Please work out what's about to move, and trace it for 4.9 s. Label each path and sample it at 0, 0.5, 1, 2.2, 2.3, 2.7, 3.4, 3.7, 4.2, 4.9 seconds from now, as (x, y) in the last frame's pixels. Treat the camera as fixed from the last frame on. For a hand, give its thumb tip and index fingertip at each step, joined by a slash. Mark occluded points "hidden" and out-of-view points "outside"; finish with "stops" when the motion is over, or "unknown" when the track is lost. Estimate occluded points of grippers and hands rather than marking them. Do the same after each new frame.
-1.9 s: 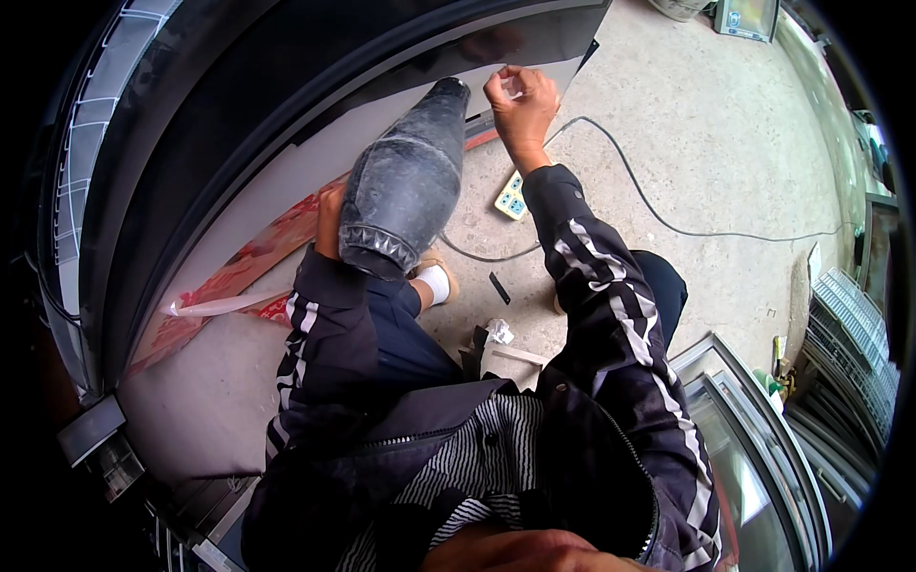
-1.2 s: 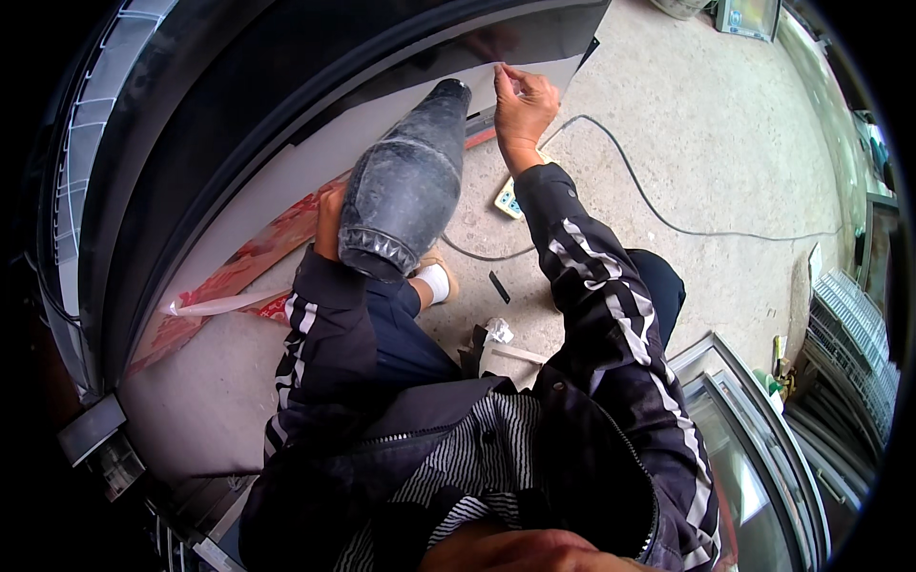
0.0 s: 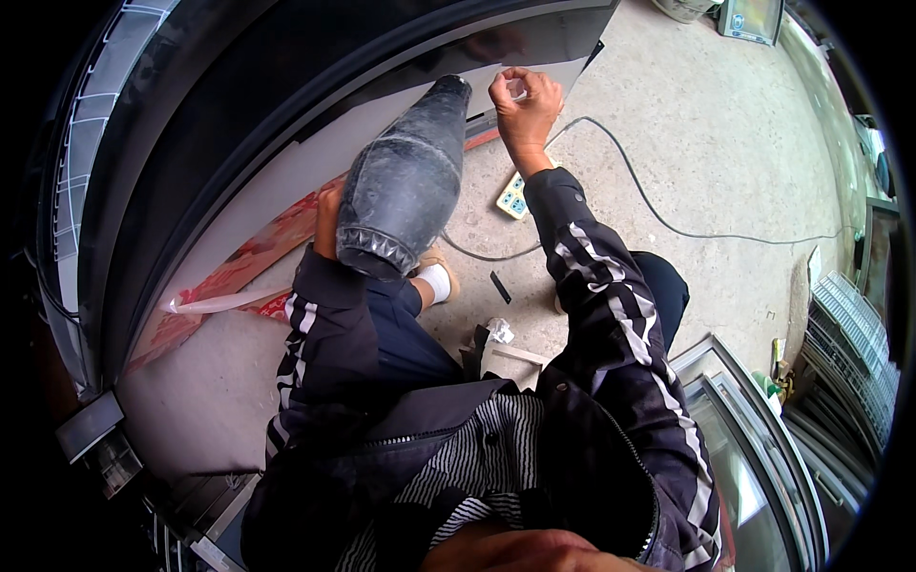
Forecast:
black hair dryer: hidden hidden hidden hidden hidden hidden (363, 218) (340, 226) (328, 230) (327, 232)
strip of whitish sticker film: (517, 89) (510, 80) (512, 78) (491, 81) (475, 88) (447, 125) (417, 168) (398, 150) (378, 150) (396, 119)
right hand: (501, 76)/(507, 76) (505, 78)/(513, 77) (494, 72)/(521, 65) (494, 98)/(494, 94) (487, 104)/(486, 99) (463, 138)/(464, 131) (435, 199)/(428, 188) (437, 211)/(432, 202) (400, 177)/(403, 167) (390, 127)/(401, 127)

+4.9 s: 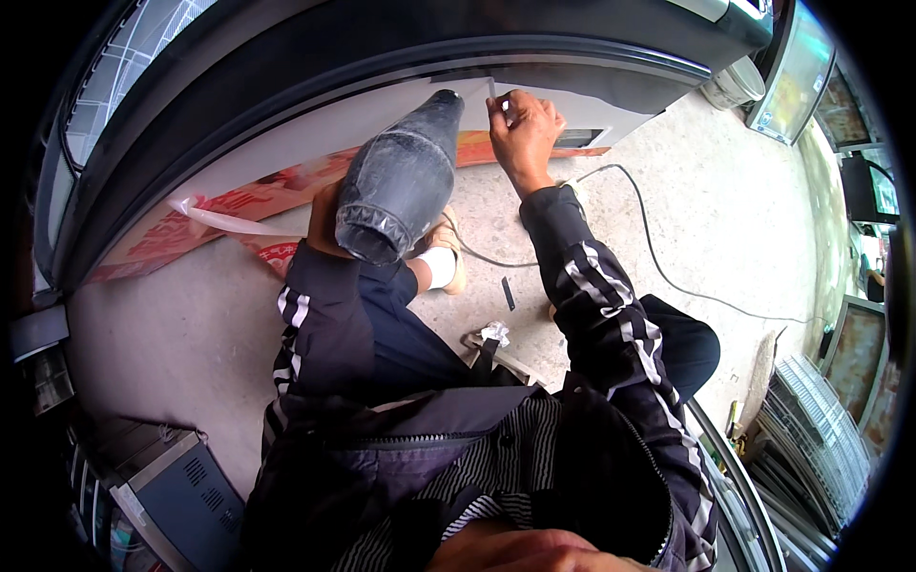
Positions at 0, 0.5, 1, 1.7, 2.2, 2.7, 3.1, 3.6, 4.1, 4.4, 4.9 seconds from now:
black hair dryer: (401, 177) (379, 131) (434, 162) (490, 175) (510, 170) (541, 171) (575, 164) (604, 170) (608, 165) stops
strip of whitish sticker film: (502, 103) (504, 100) (598, 150) hidden hidden hidden hidden (524, 274) (532, 268) stops
left hand: (392, 195)/(383, 163) (387, 139)/(381, 107) (421, 175)/(420, 143) (480, 178)/(487, 148) (495, 179)/(503, 152) (510, 180)/(519, 158) (543, 166)/(553, 148) (572, 163)/(573, 156) (574, 163)/(585, 143) (580, 160)/(590, 145) (578, 156)/(588, 146)
right hand: (494, 107)/(503, 112) (490, 110)/(500, 108) (598, 170)/(599, 150) (557, 275)/(566, 284) (527, 302)/(537, 310) (523, 317)/(522, 314) (531, 318)/(523, 313) (531, 285)/(534, 284) (650, 143)/(644, 138) (642, 125)/(640, 123) (640, 116)/(636, 120)

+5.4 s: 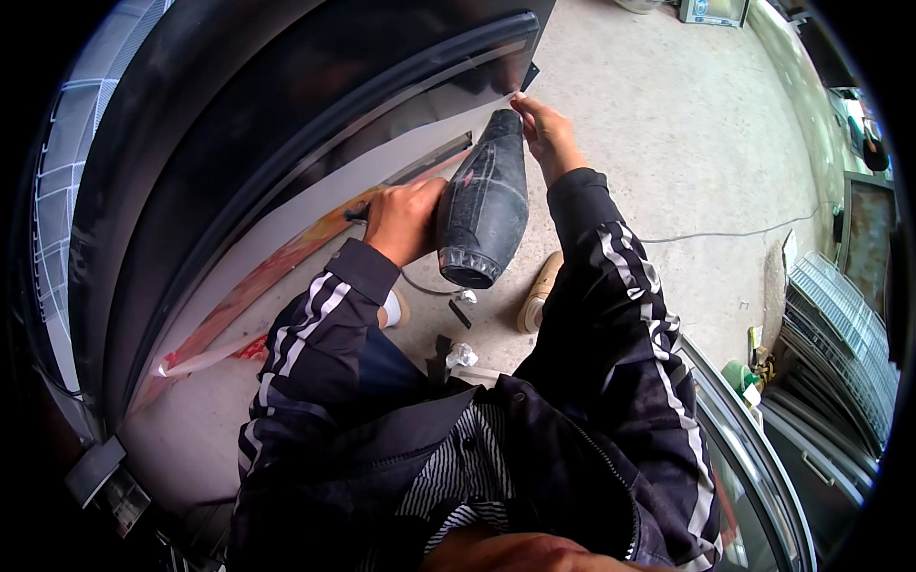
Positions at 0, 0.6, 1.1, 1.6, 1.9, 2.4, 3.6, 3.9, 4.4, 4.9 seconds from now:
black hair dryer: (485, 200) (480, 203) (478, 204) (476, 205) (474, 203) (477, 205) (477, 204) (477, 203) (472, 204) (466, 205)
left hand: (447, 207)/(439, 198) (442, 209)/(436, 197) (439, 210)/(431, 202) (434, 210)/(437, 195) (437, 213)/(449, 172) (441, 214)/(448, 176) (441, 209)/(447, 180) (441, 205)/(438, 195) (432, 208)/(448, 168) (428, 206)/(428, 195)

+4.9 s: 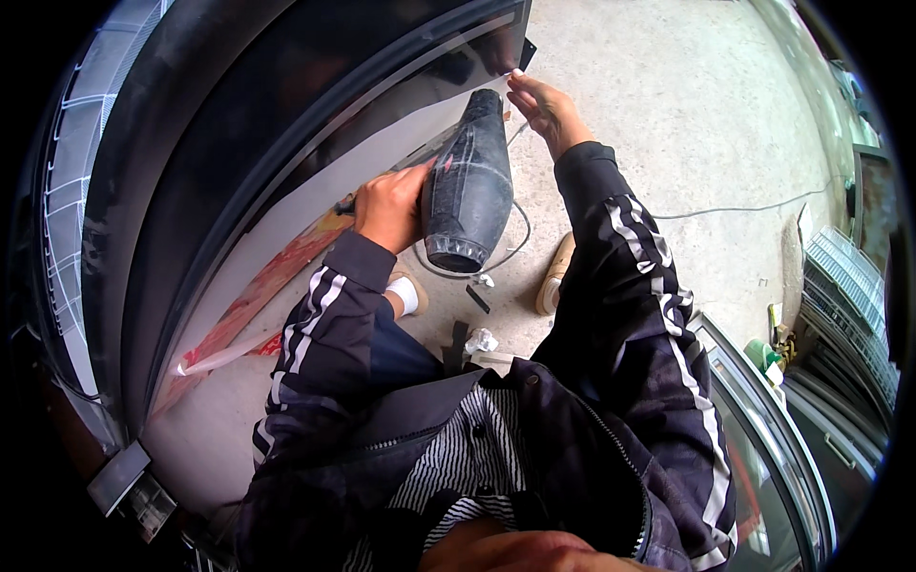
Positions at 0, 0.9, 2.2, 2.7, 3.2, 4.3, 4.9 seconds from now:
left hand: (430, 187)/(429, 176) (427, 193)/(439, 156) (433, 189)/(446, 151) (428, 188)/(435, 165) (433, 194)/(428, 183) stops
right hand: (514, 76)/(513, 77) (504, 79)/(502, 77) (510, 78)/(507, 79) (512, 76)/(514, 83) (513, 78)/(509, 86) (511, 83)/(511, 89) (491, 129)/(494, 140)

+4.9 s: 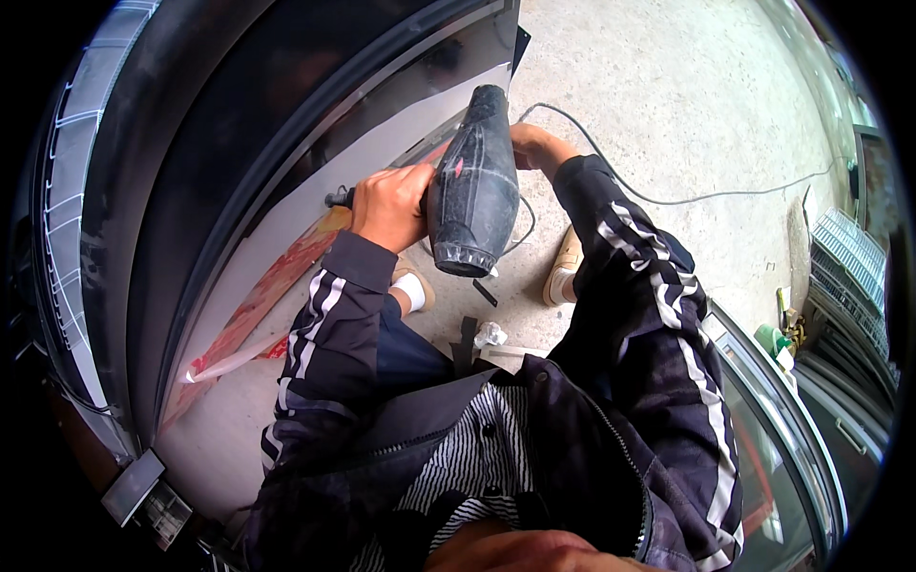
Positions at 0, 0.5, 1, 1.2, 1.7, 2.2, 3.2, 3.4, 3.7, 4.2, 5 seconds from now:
black hair dryer: (474, 182) (467, 188) (465, 186) (466, 185) (463, 186) (462, 188) (461, 189) (459, 189) stops
left hand: (434, 191)/(423, 184) (430, 196)/(419, 190) (429, 195)/(419, 189) (431, 195)/(418, 187) (428, 193)/(417, 187) (427, 197)/(418, 187) (426, 200)/(420, 185) (425, 200)/(419, 185) stops
right hand: (483, 122)/(487, 133) (509, 71)/(505, 73) (498, 65)/(498, 69) (498, 65)/(499, 69) (493, 72)/(494, 79) (500, 64)/(497, 74) (495, 73)/(497, 79) (494, 77)/(497, 85) (491, 86)/(493, 91) (495, 80)/(489, 78) (490, 80)/(497, 78)

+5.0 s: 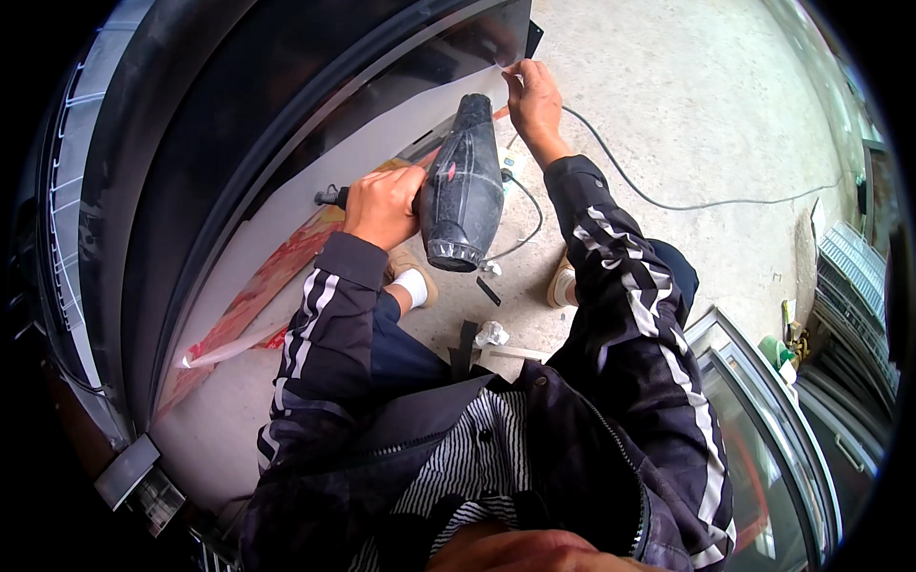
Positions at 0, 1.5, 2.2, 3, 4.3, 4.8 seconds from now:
black hair dryer: (462, 184) (443, 192) (444, 186) stops
strip of whitish sticker film: (507, 70) (506, 75) (495, 83) (490, 86) (493, 97) (496, 98)
left hand: (427, 190)/(420, 182) (405, 201)/(397, 195) (398, 193)/(404, 186) (403, 191)/(408, 181) (405, 189)/(404, 176) (394, 190)/(402, 179)
right hand: (507, 74)/(514, 73) (509, 84)/(519, 89) (500, 96)/(510, 101) (495, 102)/(505, 104) (495, 116)/(505, 116) (497, 121)/(506, 121)

